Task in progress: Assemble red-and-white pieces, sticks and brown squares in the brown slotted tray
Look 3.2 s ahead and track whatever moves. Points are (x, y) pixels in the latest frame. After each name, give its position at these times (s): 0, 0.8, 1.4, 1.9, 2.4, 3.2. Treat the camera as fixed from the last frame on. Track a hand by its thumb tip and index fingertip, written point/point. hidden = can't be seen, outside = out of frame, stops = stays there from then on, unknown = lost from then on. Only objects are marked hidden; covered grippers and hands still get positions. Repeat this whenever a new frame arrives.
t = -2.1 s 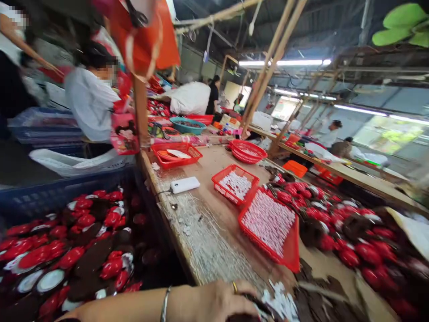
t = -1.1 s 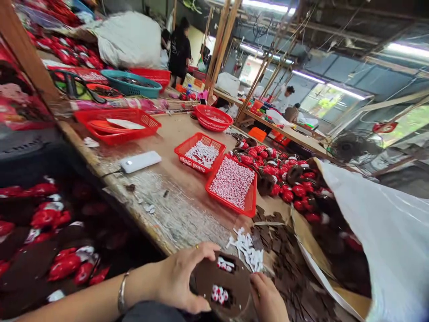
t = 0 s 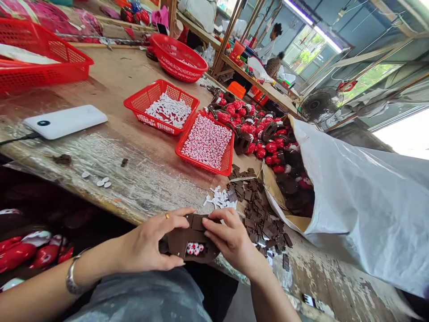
brown oval slotted tray: (191, 239) (191, 238) (190, 234) (187, 230) (188, 230) (192, 232)
small brown square cover: (200, 223) (199, 224) (196, 220) (193, 217) (194, 216) (197, 218)
small brown square cover: hidden hidden hidden hidden (225, 230) (192, 244)
left hand: (174, 251)/(187, 227) (177, 253)/(194, 226) (179, 245)/(192, 222) (177, 240)/(187, 220) (177, 240)/(189, 219) (178, 244)/(183, 232)
right hand: (208, 230)/(199, 223) (203, 218)/(203, 213) unknown

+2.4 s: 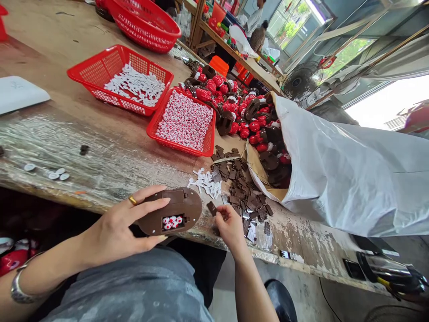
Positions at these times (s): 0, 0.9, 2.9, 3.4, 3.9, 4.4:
brown oval slotted tray: hidden hidden (232, 165) (243, 167) (173, 194) (174, 208)
small brown square cover: (212, 208) (172, 224) hidden hidden hidden hidden
left hand: (158, 223)/(167, 201) (158, 227)/(162, 214) (150, 175)/(159, 170) (195, 209)/(196, 186) (172, 213)/(161, 177) (167, 226)/(171, 198)
right hand: (217, 213)/(213, 212) (181, 232)/(172, 224) (258, 150)/(262, 152) (249, 162)/(253, 158) (200, 179)/(199, 179) (186, 133)/(186, 130)

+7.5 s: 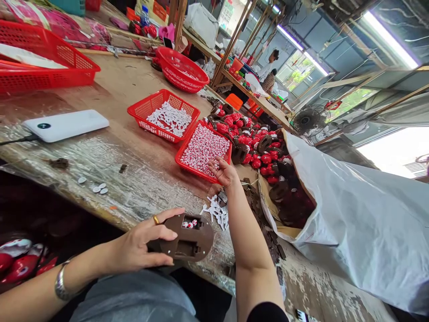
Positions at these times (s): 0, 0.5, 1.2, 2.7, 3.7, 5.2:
bunch of red-and-white pieces: (216, 167) hidden hidden (185, 249) (182, 248) (182, 246)
small white plastic stick: hidden hidden hidden (193, 273) (184, 281) hidden
left hand: (167, 254)/(173, 239) (171, 255)/(178, 241) (173, 251)/(174, 225) (169, 252)/(173, 229) (166, 251)/(171, 228) (171, 249)/(191, 223)
right hand: (218, 160)/(217, 158) (208, 163)/(211, 164) (180, 251)/(178, 244) (204, 271)/(196, 273) (192, 278)/(185, 282) (217, 191)/(218, 188)

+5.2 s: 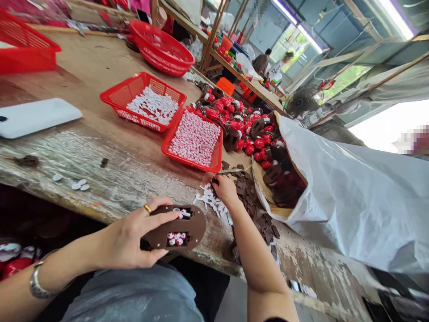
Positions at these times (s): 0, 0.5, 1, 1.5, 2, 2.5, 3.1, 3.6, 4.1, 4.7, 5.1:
brown oval slotted tray: (174, 227) (175, 229) (176, 231) (176, 235) (178, 236) (180, 237) (175, 229) (177, 231) (177, 232) (181, 236) hidden
small brown square cover: (214, 182) (209, 189) (200, 201) (186, 220) (184, 221) (186, 224) (181, 216) (183, 218) (184, 219) (187, 221) hidden
small brown square cover: hidden hidden hidden hidden hidden (227, 194) (211, 228) (217, 215) (178, 244) (181, 247) hidden
bunch of red-and-white pieces: (176, 239) (176, 237) (176, 236) (179, 245) (179, 246) (181, 249) (177, 241) (178, 242) hidden hidden hidden

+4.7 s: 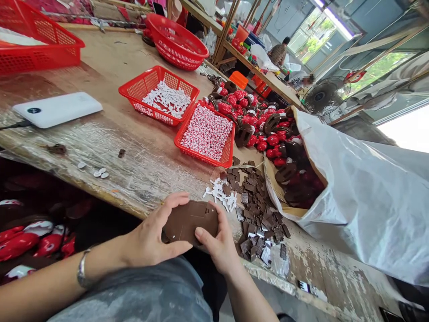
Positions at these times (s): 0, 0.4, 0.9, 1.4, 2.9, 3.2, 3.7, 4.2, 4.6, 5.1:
brown oval slotted tray: hidden hidden (289, 173) (292, 166) (194, 224) (194, 224) (190, 227) (192, 224) stops
bunch of red-and-white pieces: hidden hidden hidden hidden (223, 154) (222, 155) (216, 169) (207, 187) (199, 207) (199, 208)
right hand: (197, 231)/(208, 203) (191, 221)/(193, 199) (287, 171)/(289, 174) (288, 171)/(281, 176) (234, 145)/(225, 145) (225, 148)/(225, 145) (200, 227)/(186, 217) (202, 262)/(195, 211) (193, 248)/(192, 228) (200, 238)/(197, 235)

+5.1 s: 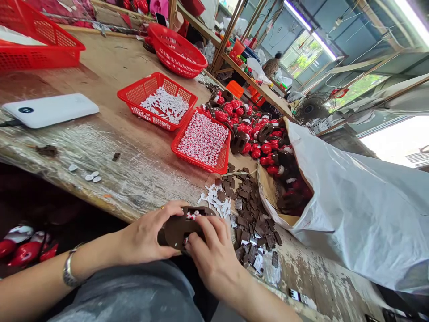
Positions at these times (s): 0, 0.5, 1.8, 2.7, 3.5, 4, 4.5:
bunch of red-and-white pieces: hidden hidden hidden (221, 157) (206, 198) (191, 240) (187, 238)
left hand: (177, 243)/(184, 216) (184, 242)/(182, 219) (175, 242)/(195, 217) (170, 242)/(187, 208) (174, 244)/(184, 205) (173, 242)/(188, 206) (169, 243)/(182, 211)
right hand: (193, 245)/(190, 242) (190, 257)/(185, 242) (203, 160)/(206, 157) (221, 150)/(220, 150) (177, 271)/(174, 242) (231, 211)/(229, 205) (229, 217)/(226, 214)

